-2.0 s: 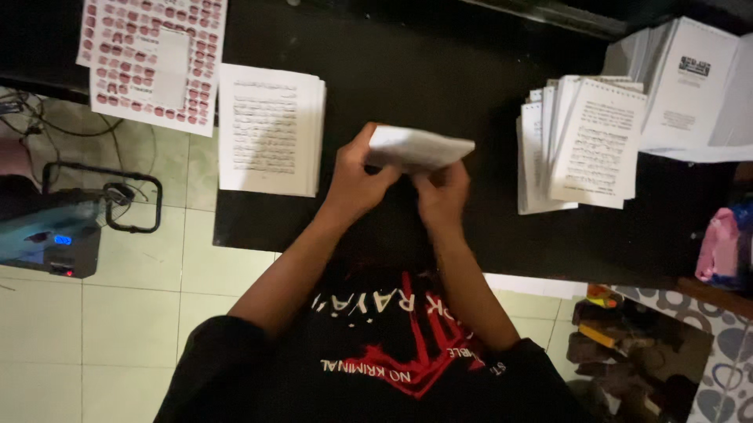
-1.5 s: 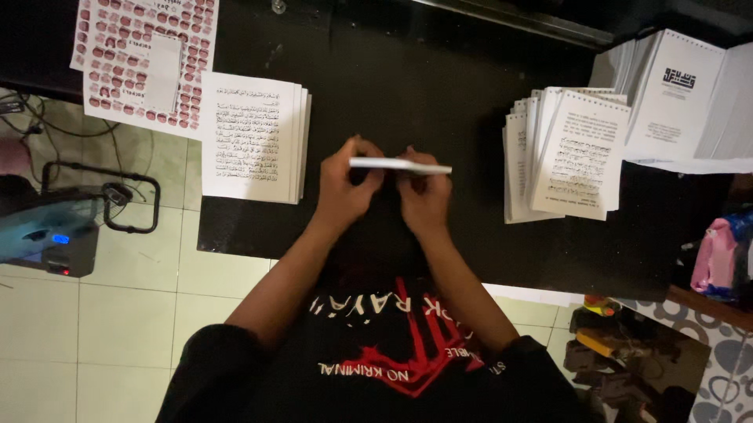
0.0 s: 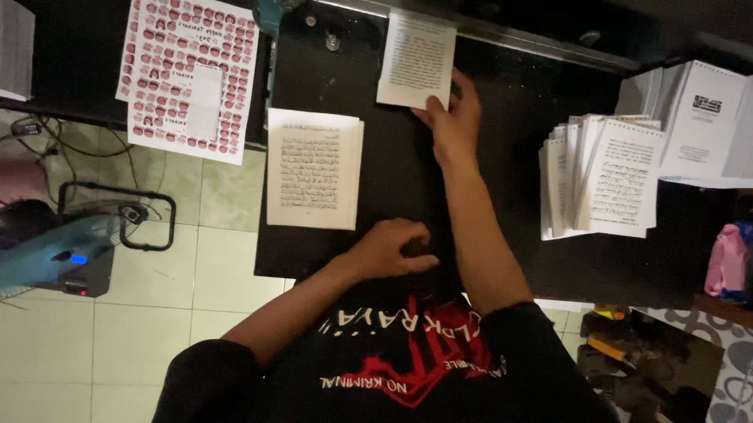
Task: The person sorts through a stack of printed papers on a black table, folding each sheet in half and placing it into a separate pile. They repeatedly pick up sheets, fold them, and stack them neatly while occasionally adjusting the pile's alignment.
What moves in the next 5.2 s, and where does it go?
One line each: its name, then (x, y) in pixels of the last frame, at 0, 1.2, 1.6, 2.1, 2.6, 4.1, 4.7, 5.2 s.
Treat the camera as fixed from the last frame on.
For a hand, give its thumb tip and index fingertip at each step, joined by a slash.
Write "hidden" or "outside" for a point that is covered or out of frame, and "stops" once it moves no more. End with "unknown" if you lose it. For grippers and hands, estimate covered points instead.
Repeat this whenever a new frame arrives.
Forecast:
thin bundle of printed text pages: (418, 61) (417, 60) (440, 110) (535, 192) (699, 206) (626, 174) stops
thin bundle of Arabic script pages: (313, 169) (313, 169) (313, 169) (313, 169) (313, 169) (305, 166) (459, 193) (456, 204)
left hand: (437, 268)/(424, 255) (437, 267)/(421, 255) (436, 242)/(426, 239) (531, 221)/(534, 211) (526, 210)/(522, 189) (269, 172)/(261, 161) (449, 207)/(449, 189) (447, 215)/(445, 208)
right hand: (430, 106)/(451, 78) (431, 105)/(451, 79) (455, 164)/(480, 131) (552, 250)/(589, 220) (689, 255)/(713, 241) (351, 219)/(360, 170) (449, 219)/(460, 202) (459, 214)/(462, 208)

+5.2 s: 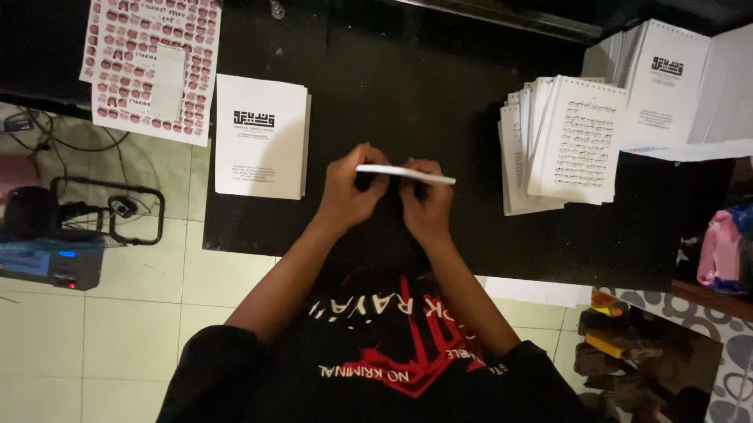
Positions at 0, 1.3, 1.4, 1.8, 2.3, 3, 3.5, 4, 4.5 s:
thin bundle of Arabic script pages: (406, 175) (367, 63) (364, 55) (368, 32) (368, 33) (366, 28) (391, 88) (458, 142) (603, 145)
left hand: (390, 182)/(385, 174) (163, 80)/(116, 70) (152, 89)/(115, 85) (198, 114)/(192, 118) (197, 112)/(210, 122) (174, 107)/(197, 114) (181, 107)/(194, 123) (453, 174)/(459, 153) (461, 147)/(472, 146)
right hand: (408, 185)/(411, 178) (384, 109)/(407, 81) (377, 104)/(402, 76) (381, 69)/(405, 49) (382, 73)/(402, 46) (382, 71)/(399, 43) (413, 142)/(439, 111) (472, 208)/(481, 172) (563, 204)/(575, 186)

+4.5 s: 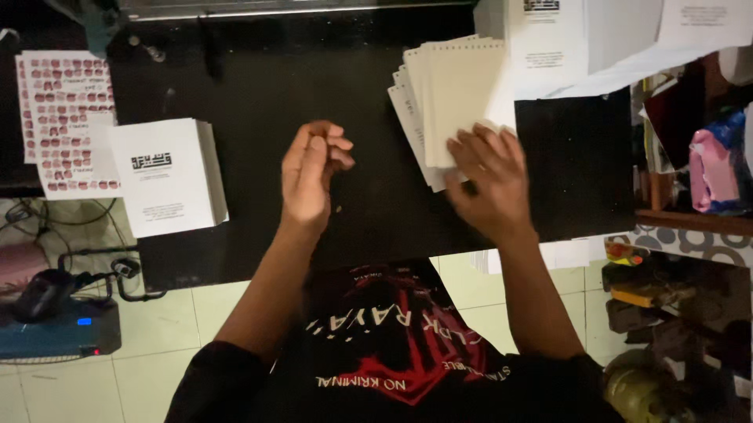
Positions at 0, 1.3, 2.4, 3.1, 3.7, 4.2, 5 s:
thin bundle of Arabic script pages: (473, 103) (476, 138) hidden hidden hidden hidden hidden
thick pile of hole-punched pages: (454, 113) (462, 142) (432, 181) (432, 183) (422, 166) (411, 180) (405, 168)
left hand: (318, 142)/(339, 137) (471, 99)/(448, 109) (390, 219)/(400, 122) (366, 226)/(392, 133) (392, 206)/(386, 104) (377, 231)/(368, 116) (477, 248)/(470, 145)
right hand: (448, 171)/(448, 151) (486, 171)/(487, 178) (443, 253)/(503, 184) (448, 242)/(479, 178) (447, 171)/(439, 147) (466, 133)/(423, 153) (483, 187)/(466, 153)

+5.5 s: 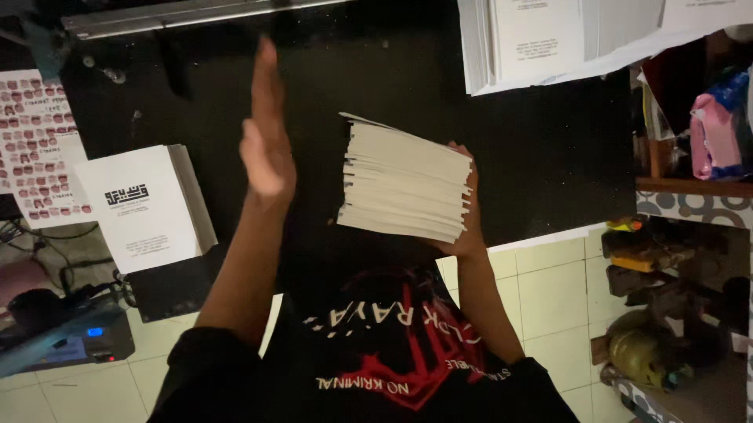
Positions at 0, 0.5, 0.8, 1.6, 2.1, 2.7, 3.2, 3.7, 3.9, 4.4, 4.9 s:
thick pile of hole-punched pages: (407, 180) (407, 177) (409, 176) (408, 178) (411, 177) (412, 186) (415, 182) (417, 186) (418, 187) (442, 211) (430, 232)
left hand: (273, 148)/(281, 73) (294, 147)/(318, 106) (352, 138)/(346, 97) (466, 278)/(463, 166) (341, 132)/(373, 89) (333, 253)/(365, 132) (361, 242)/(363, 134) (364, 244)/(373, 137) (368, 240)/(373, 135) (394, 259)/(419, 179) (381, 247)/(405, 246)
right hand: (422, 239)/(462, 156) (440, 221)/(459, 157) (427, 236)/(463, 160) (443, 210)/(461, 161) (457, 184)/(444, 163) (423, 251)/(474, 161) (428, 248)/(477, 161) (429, 253)/(469, 171) (437, 251)/(453, 182) (440, 267)/(455, 209) (513, 237)/(450, 238)

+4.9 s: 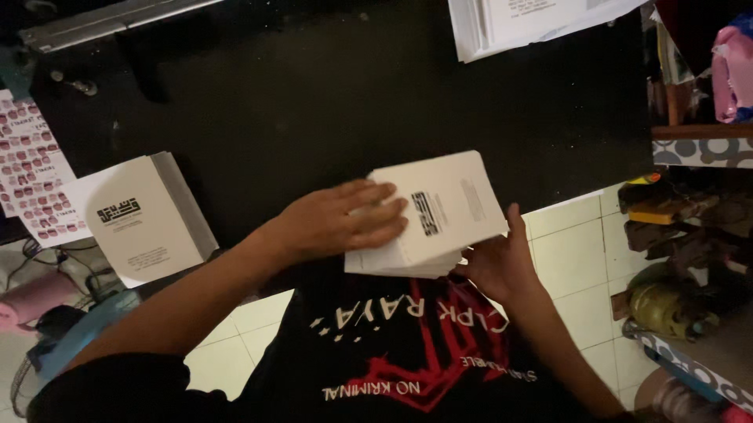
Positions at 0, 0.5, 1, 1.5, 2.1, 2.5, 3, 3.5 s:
thick pile of hole-punched pages: (429, 215) (442, 248) (435, 253) (441, 235) (415, 171) (421, 164) (420, 173) (420, 165)
left hand: (380, 237)/(404, 235) (402, 250)/(425, 281) (401, 269)/(412, 285) (347, 215)/(347, 142) (384, 222)/(355, 111) (391, 217)/(356, 113) (377, 243)/(372, 115) (387, 233)/(349, 108)
right hand: (518, 211)/(453, 218) (526, 255)/(480, 231) (528, 271)/(459, 231) (498, 262)/(478, 225) (439, 238)/(478, 134) (453, 191)/(487, 125) (431, 232)/(489, 114) (409, 239)/(451, 131)

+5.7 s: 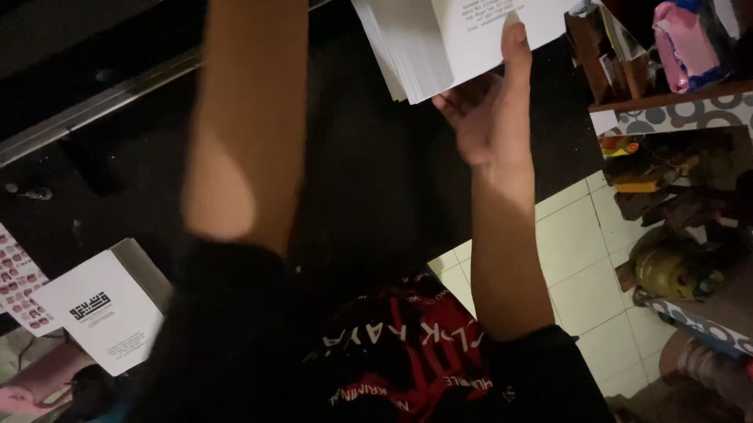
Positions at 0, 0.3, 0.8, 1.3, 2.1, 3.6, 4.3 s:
thick pile of hole-punched pages: (465, 35) (445, 47) (462, 52) (461, 35) (460, 6) (165, 260) (165, 260)
page bundle with black logo cover: (100, 311) (100, 311) (100, 311) (100, 311) (100, 311) (83, 332) (71, 343)
right hand: (520, 46)/(470, 52) (518, 44)/(466, 46) (528, 75)/(443, 62) (680, 58)/(609, 46) outside (151, 367)/(130, 323) (146, 378)/(117, 337)

